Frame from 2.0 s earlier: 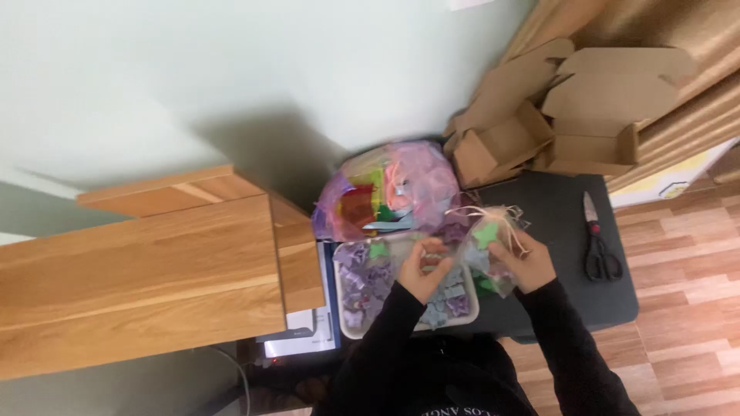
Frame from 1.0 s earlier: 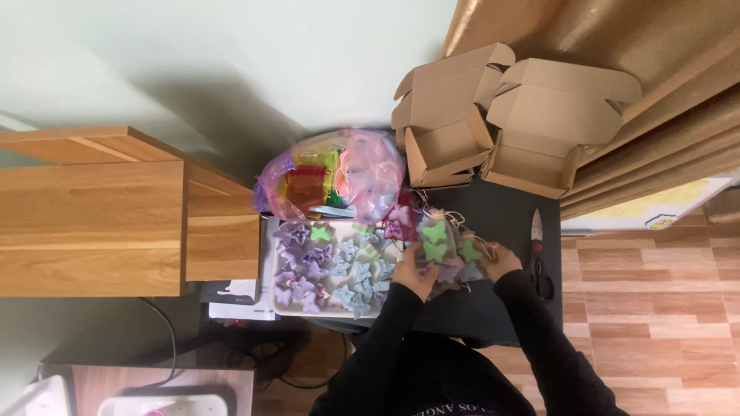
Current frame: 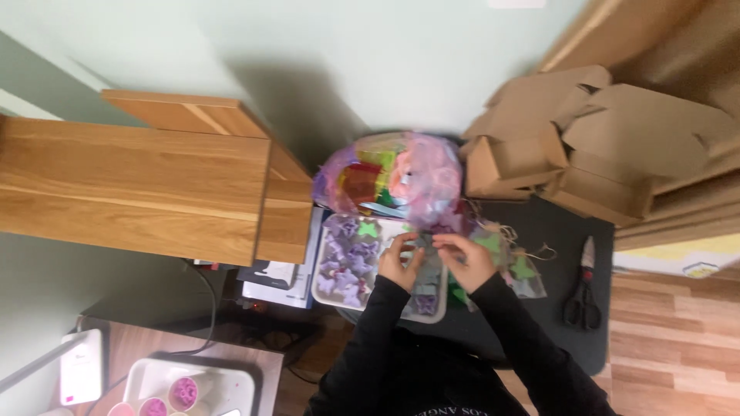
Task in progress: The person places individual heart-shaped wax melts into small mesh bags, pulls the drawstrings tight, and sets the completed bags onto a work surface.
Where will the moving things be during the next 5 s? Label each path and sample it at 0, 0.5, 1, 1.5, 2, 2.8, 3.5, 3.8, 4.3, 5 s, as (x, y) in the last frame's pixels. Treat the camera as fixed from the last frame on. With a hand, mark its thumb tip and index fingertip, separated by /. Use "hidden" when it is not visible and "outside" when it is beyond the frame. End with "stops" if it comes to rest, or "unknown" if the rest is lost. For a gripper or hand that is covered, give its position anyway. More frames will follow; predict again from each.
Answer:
red mesh bag: (360, 183) (360, 183) (366, 176) (348, 170) (356, 254) (364, 282) (346, 270) (347, 262) stops
green butterfly wax melt: (410, 229) (410, 229) (410, 229) (410, 229) (410, 229) (410, 229) (410, 229) (410, 229) (412, 236) (382, 246)
left hand: (422, 250)/(415, 235) (370, 207)/(365, 185) (375, 197)/(362, 179) (359, 214)/(358, 193) (351, 252)/(345, 245) (371, 314)/(364, 257) (370, 292)/(353, 251) (375, 284)/(353, 244) stops
right hand: (442, 252)/(436, 238) (375, 204)/(369, 192) (383, 176)/(377, 161) (365, 189)/(365, 160) (383, 261)/(384, 255) (389, 291)/(370, 279) (404, 248)/(403, 236) (416, 242)/(423, 223) (412, 243)/(419, 228) (386, 266)/(397, 234)

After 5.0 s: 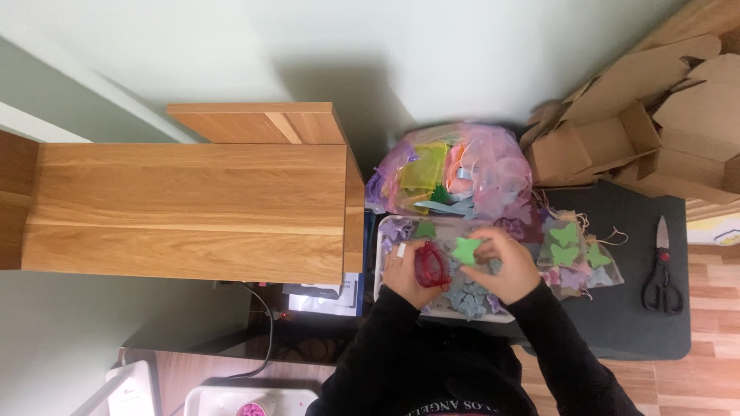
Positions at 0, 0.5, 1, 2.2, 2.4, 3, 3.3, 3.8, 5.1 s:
red mesh bag: (431, 266) (439, 272) (439, 269) (447, 268) (447, 265) (436, 278) (421, 278) (417, 278) (399, 265)
green butterfly wax melt: (465, 250) (450, 277) hidden (445, 284) hidden hidden hidden hidden hidden
left hand: (448, 285)/(424, 245) (451, 291)/(439, 252) (458, 279)/(435, 248) (445, 257)/(434, 238) (440, 266)/(431, 242) (429, 266)/(428, 259) (432, 306)/(423, 257) (438, 293)/(418, 263) (421, 278)/(387, 250)
right hand: (464, 270)/(474, 235) (453, 294)/(444, 265) (439, 299)/(442, 276) (463, 279)/(464, 263) (465, 281)/(469, 275) (443, 299)/(437, 282) (437, 300)/(425, 276) (425, 293)/(409, 274) (412, 240)/(396, 222)

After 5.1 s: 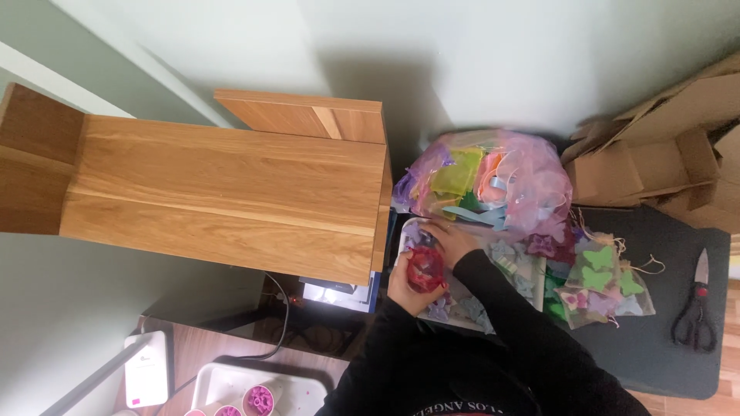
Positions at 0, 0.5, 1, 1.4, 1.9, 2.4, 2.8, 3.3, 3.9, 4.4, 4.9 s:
red mesh bag: (424, 269) (425, 266) (442, 263) (449, 266) (452, 264) (469, 269) (476, 278) (482, 268) (499, 270) (529, 281) (601, 281)
purple butterfly wax melt: hidden (459, 240) (462, 253) (460, 259) (448, 268) (467, 262) (470, 278) (479, 271) hidden hidden (589, 275)
left hand: (446, 285)/(413, 253) (446, 280)/(416, 249) (460, 279)/(432, 243) (468, 285)/(441, 245) (468, 278)/(446, 250) (454, 260)/(461, 248) (458, 257)/(469, 250) (452, 246)/(468, 246) (470, 238)/(483, 239) (529, 249)/(544, 250) (565, 292)/(555, 253)
right hand: (437, 245)/(422, 225) (451, 244)/(457, 231) (473, 259)/(476, 243) (459, 263)/(463, 244) (458, 278)/(466, 265) (483, 280)/(486, 270) (505, 284)/(497, 270) (519, 280)/(516, 261) (560, 280)/(558, 262) (501, 290)/(504, 266) (597, 280)/(592, 264)

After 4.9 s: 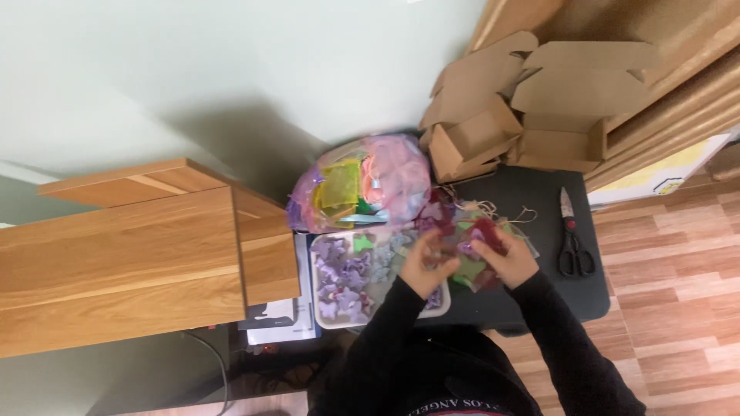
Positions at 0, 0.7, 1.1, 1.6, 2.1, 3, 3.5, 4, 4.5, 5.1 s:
red mesh bag: (481, 245) (517, 244) (509, 241) (522, 241) stops
yellow mesh bag: (338, 187) (338, 187) (338, 187) (338, 187) (338, 187) (352, 200) (363, 266) (367, 283) (359, 289) (361, 296)
purple butterfly wax melt: (469, 243) (510, 238) (501, 233) (504, 235) stops
left hand: (455, 265)/(440, 232) (498, 274)/(477, 254) (495, 274)/(477, 254) (431, 252)/(425, 240) (361, 234)/(346, 218) (368, 235)/(368, 234) (348, 257)/(338, 239) (356, 269)/(348, 259) (349, 273)/(350, 263) (357, 282)/(358, 277)
right hand: (476, 245)/(473, 232) (517, 241)/(524, 225) (513, 231)/(511, 216) (462, 234)/(453, 221) (363, 232)/(354, 221) (361, 213)/(365, 200) (385, 255)/(383, 261) (385, 272)/(383, 276) (383, 273)/(381, 252) (379, 285)/(377, 260)

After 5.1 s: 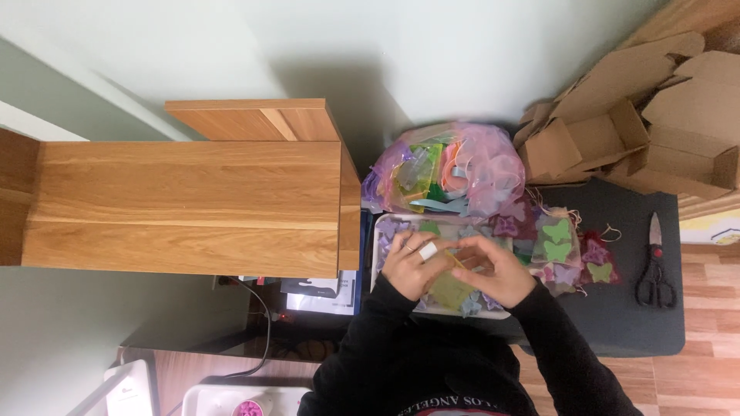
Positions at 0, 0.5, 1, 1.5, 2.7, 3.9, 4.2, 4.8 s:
yellow mesh bag: (451, 281) (447, 270) (449, 267) (432, 269) (412, 259) (436, 259) (435, 262) (445, 268)
left hand: (444, 265)/(448, 260) (440, 271)/(449, 263) (454, 289)/(453, 275) (449, 289)/(434, 234) (429, 276)/(398, 224) (450, 267)/(434, 229) (443, 257)/(432, 236) (433, 220)/(416, 210)
right hand: (457, 274)/(455, 248) (460, 273)/(460, 243) (461, 271)/(455, 264) (443, 274)/(435, 261) (449, 278)/(452, 257) (442, 279)/(440, 272) (435, 279)/(435, 262) (428, 275)/(427, 260)

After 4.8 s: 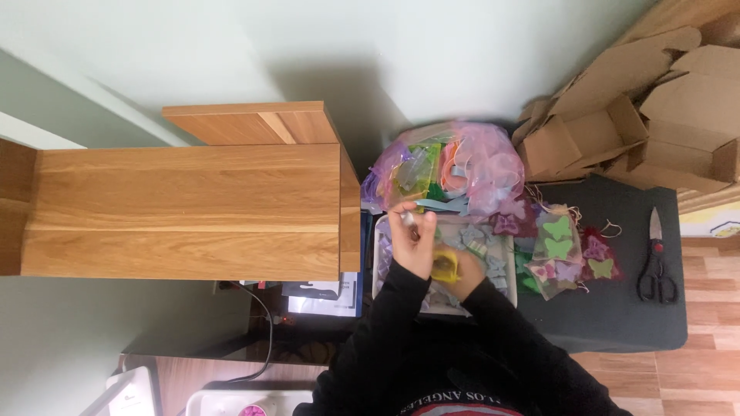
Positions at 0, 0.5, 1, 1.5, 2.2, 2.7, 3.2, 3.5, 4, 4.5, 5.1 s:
yellow mesh bag: (445, 265) (462, 237) (459, 239) (429, 240) (433, 248) (445, 263) (448, 265) (447, 267) (447, 251) (449, 256) (448, 236)
blue butterfly wax melt: (454, 261) (459, 266) (452, 263) (427, 260) (429, 267) hidden hidden hidden (438, 275) hidden hidden
green butterfly wax melt: hidden hidden hidden (474, 244) (474, 242) (480, 227) (460, 252) (452, 259) (441, 253) (440, 258) hidden
left hand: (432, 217)/(416, 207) (450, 261)/(449, 253) (445, 255)/(441, 234) (424, 257)/(422, 238) (426, 258)/(417, 229) (439, 275)/(433, 241) (445, 276)/(439, 242) (443, 266)/(446, 247) (429, 246)/(432, 234) (423, 235)/(434, 232) (395, 221)/(412, 219)
right hand: (428, 272)/(427, 257) (466, 241)/(454, 245) (461, 257)/(458, 247) (486, 241)/(485, 231) (479, 256)/(481, 238) (495, 235)/(498, 221) (474, 259)/(473, 247) (461, 258)/(460, 250) (473, 248)/(467, 239) (476, 255)/(469, 240) (506, 245)/(499, 228)

